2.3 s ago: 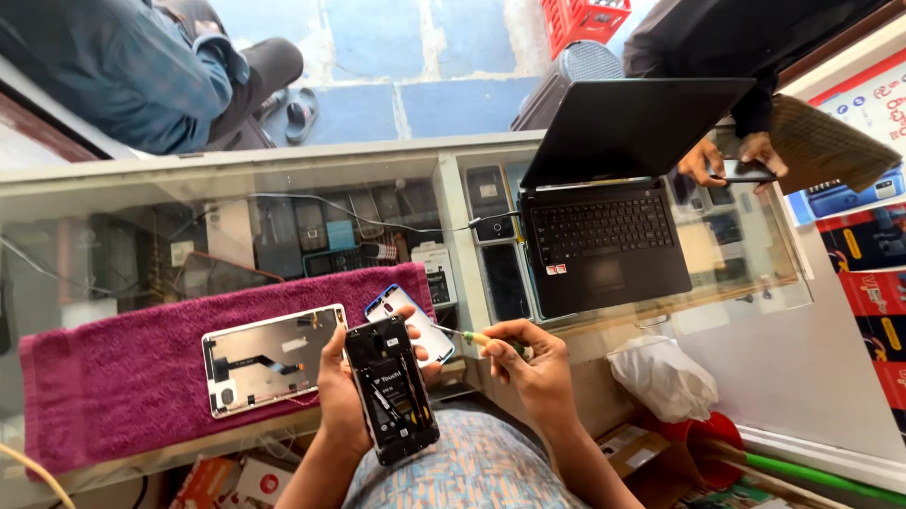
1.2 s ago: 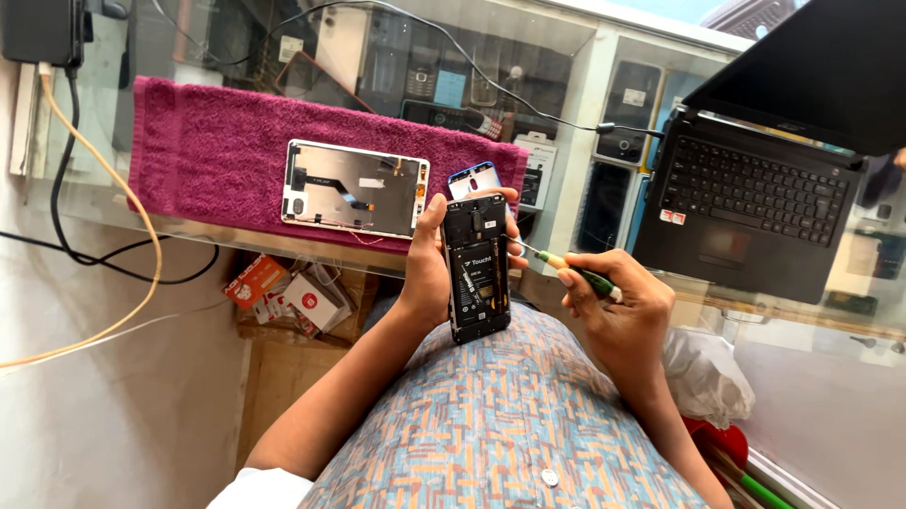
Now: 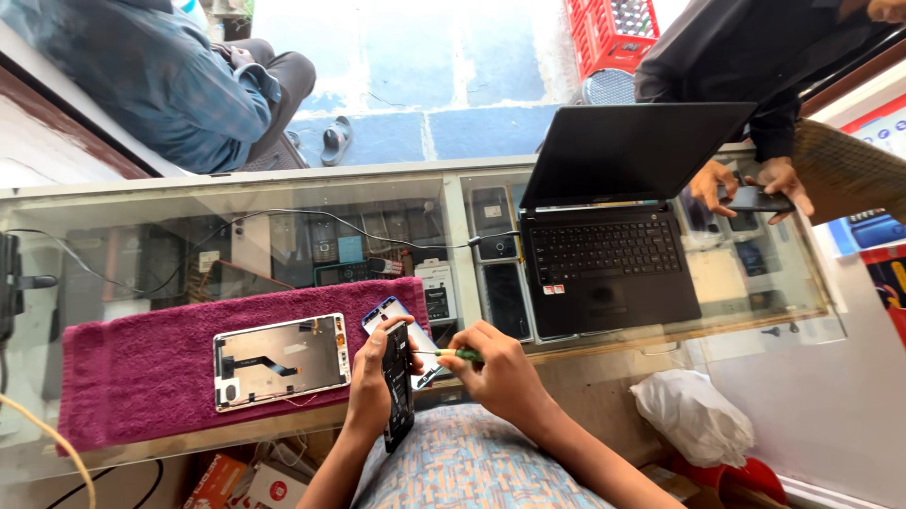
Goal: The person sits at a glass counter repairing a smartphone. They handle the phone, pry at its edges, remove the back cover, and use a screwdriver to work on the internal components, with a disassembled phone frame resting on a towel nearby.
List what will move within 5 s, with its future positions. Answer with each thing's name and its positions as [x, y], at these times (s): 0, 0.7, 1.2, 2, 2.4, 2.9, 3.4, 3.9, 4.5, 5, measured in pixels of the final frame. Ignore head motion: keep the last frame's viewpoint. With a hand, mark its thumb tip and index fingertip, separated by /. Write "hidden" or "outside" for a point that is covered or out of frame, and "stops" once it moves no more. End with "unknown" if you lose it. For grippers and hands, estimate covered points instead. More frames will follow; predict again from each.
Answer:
green and yellow screwdriver: [450, 352] [456, 352] [461, 352] [439, 362] [440, 356] [449, 352] [417, 355] [418, 357] [429, 361] [432, 362]
left hand: [376, 332]/[411, 320] [379, 329]/[414, 320] [380, 328]/[417, 326] [363, 343]/[401, 340] [365, 333]/[403, 336] [353, 322]/[401, 332] [360, 322]/[409, 329] [363, 324]/[406, 330] [381, 326]/[406, 340] [381, 328]/[407, 341]
right hand: [443, 357]/[455, 353] [451, 358]/[453, 336] [453, 357]/[456, 328] [439, 360]/[436, 346] [439, 359]/[438, 345] [448, 359]/[451, 344] [417, 362]/[417, 348] [416, 362]/[415, 349] [422, 366]/[433, 354] [429, 364]/[424, 348]

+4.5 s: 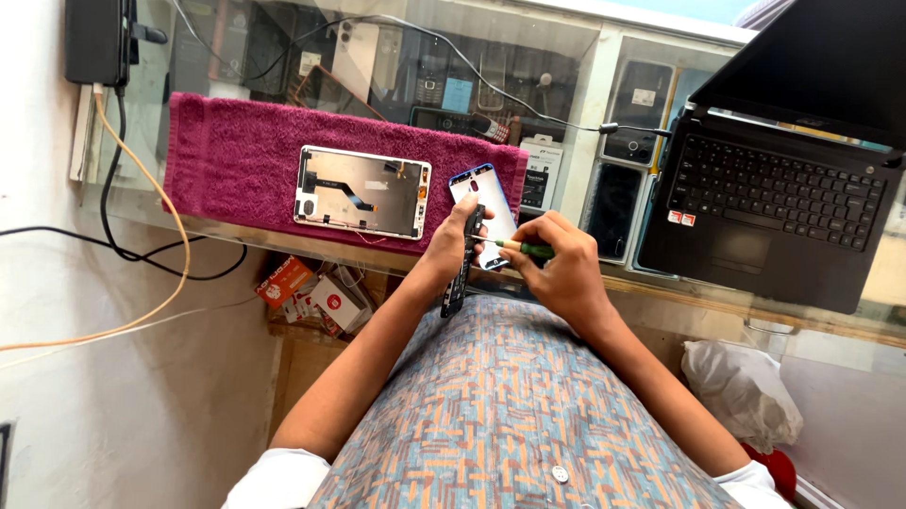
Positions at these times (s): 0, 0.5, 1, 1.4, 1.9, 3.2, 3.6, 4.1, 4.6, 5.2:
green and yellow screwdriver: [512, 246] [515, 249] [516, 248] [518, 249] [515, 253] [534, 234] [533, 230] [533, 235] [531, 226] [527, 223]
right hand: [504, 249]/[520, 240] [511, 249]/[512, 231] [521, 244]/[518, 231] [515, 255]/[522, 228] [516, 253]/[518, 243] [530, 235]/[538, 229] [529, 234]/[535, 227] [525, 237]/[534, 232] [531, 229]/[534, 217] [532, 222]/[527, 213]

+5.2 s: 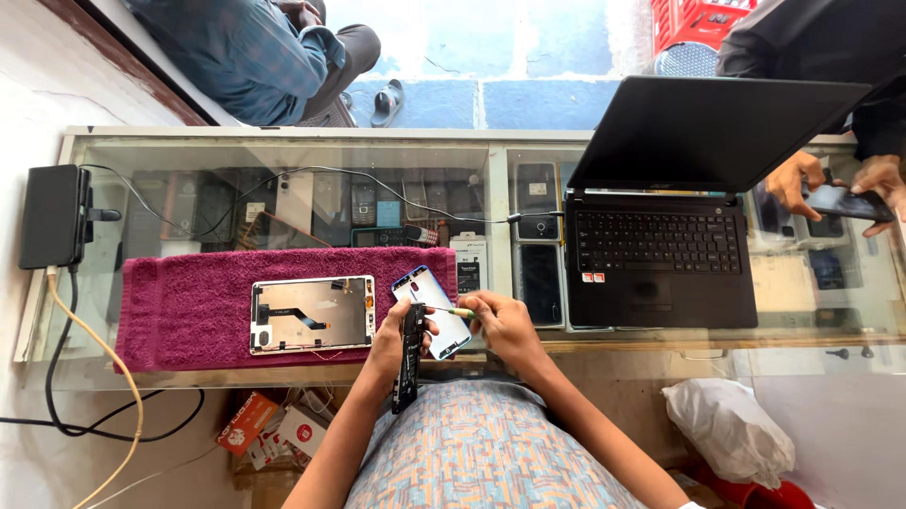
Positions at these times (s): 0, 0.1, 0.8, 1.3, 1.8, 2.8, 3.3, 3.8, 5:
green and yellow screwdriver: [462, 311] [461, 308] [462, 313] [463, 317] [463, 320] [465, 364] hidden hidden [453, 316]
left hand: [403, 294]/[435, 307] [402, 292]/[434, 306] [403, 294]/[436, 308] [407, 294]/[439, 311] [411, 297]/[441, 314] [382, 291]/[431, 303] [380, 301]/[430, 305] [384, 302]/[435, 308] [394, 295]/[440, 304]
right hand: [465, 309]/[460, 303] [461, 309]/[461, 295] [463, 313]/[459, 306] [462, 318]/[461, 310] [468, 316]/[465, 317] [466, 386]/[464, 338] outside unknown

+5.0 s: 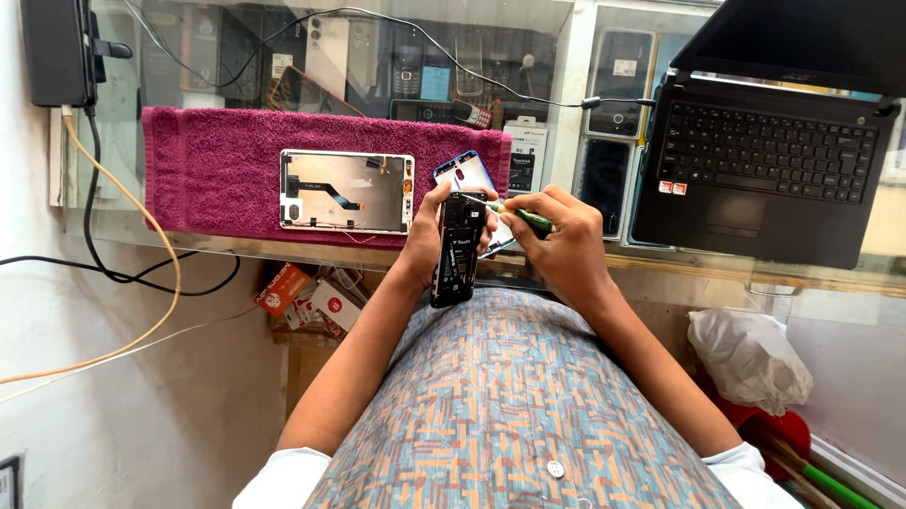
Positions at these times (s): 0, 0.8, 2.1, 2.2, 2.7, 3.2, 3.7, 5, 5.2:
black smartphone with exposed battery: [459, 249] [453, 261] [447, 260] [450, 260] [448, 260] [448, 259] [450, 262] [448, 232] [448, 233]
green and yellow screwdriver: [511, 211] [512, 218] [515, 212] [508, 211] [510, 215] [508, 215] [508, 218] [528, 199] [517, 201]
left hand: [442, 179]/[493, 195] [458, 194]/[484, 208] [456, 182]/[485, 199] [456, 181]/[484, 199] [457, 180]/[485, 199] [457, 181]/[486, 199] [461, 185]/[488, 204] [432, 153]/[486, 177] [432, 155]/[487, 176]
right hand: [504, 216]/[508, 204] [503, 221]/[517, 217] [512, 214]/[513, 200] [515, 211]/[513, 200] [515, 213]/[510, 203] [514, 214]/[512, 206] [517, 216]/[514, 214] [526, 198]/[533, 195] [515, 197]/[521, 194]

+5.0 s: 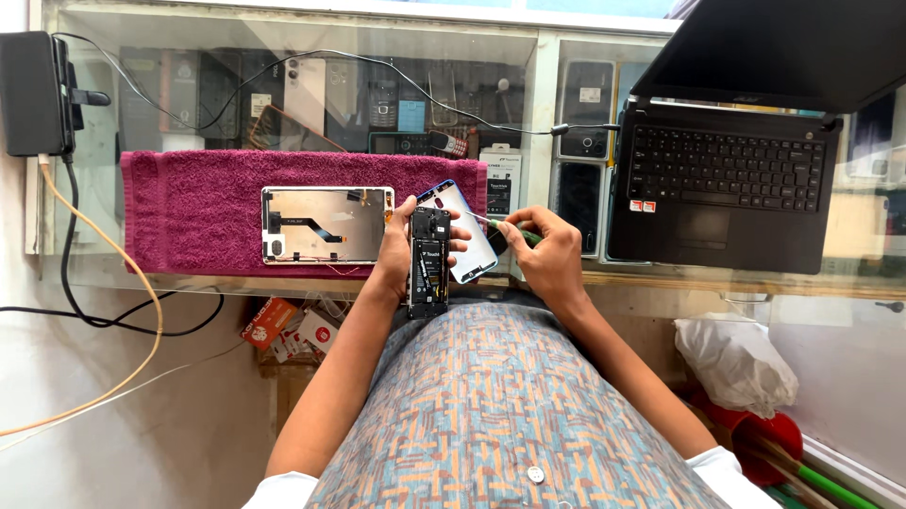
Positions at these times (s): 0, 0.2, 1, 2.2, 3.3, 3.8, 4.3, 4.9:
black smartphone with exposed battery: [429, 262] [429, 263] [430, 280] [458, 285] [430, 262] [417, 260] stops
green and yellow screwdriver: [504, 226] [493, 229] [496, 238] [509, 230] [490, 213] [485, 215] [487, 230] [486, 233]
left hand: [410, 187]/[463, 207] [409, 189]/[464, 207] [423, 210]/[464, 221] [445, 205]/[480, 213] [436, 184]/[462, 200] [432, 184]/[457, 204] [435, 194]/[460, 215] [423, 194]/[451, 218]
right hand: [503, 226]/[509, 223] [491, 226]/[497, 222] [493, 237]/[497, 232] [508, 224]/[505, 214] [485, 211]/[484, 199] [482, 218]/[481, 207] [481, 222]/[482, 219] [483, 243]/[491, 230]

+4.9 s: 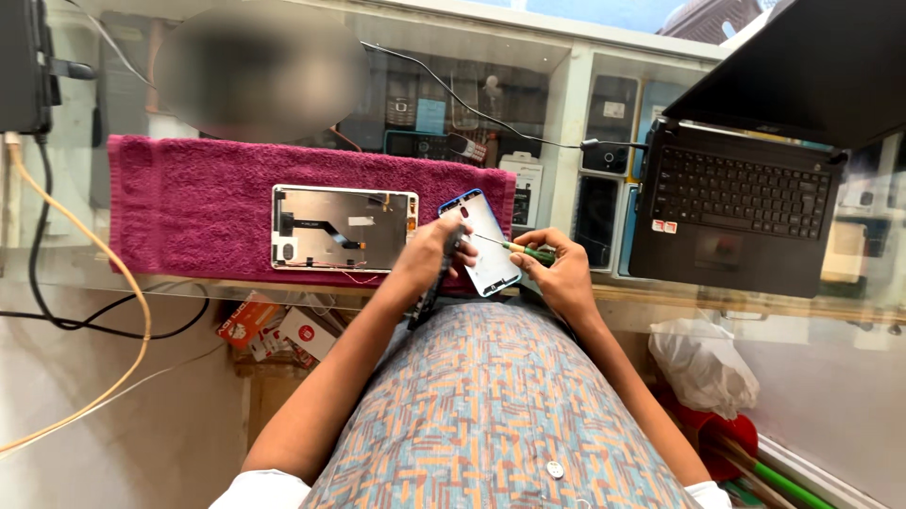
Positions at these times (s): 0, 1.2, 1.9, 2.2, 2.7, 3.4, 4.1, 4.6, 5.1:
green and yellow screwdriver: [512, 246] [509, 225] [509, 225] [506, 227] [511, 241] stops
left hand: [455, 204]/[478, 228] [454, 185]/[488, 218] [459, 188]/[484, 218] [465, 188]/[484, 218] [471, 204]/[485, 234] [472, 194]/[485, 225] stops
right hand: [509, 255]/[516, 243] [499, 223]/[504, 215] [500, 227]/[506, 219] [503, 227]/[509, 228] [506, 236]/[512, 233] [518, 227]/[513, 223] [510, 231]/[503, 220] [509, 232]/[503, 229] [510, 237]/[505, 229]

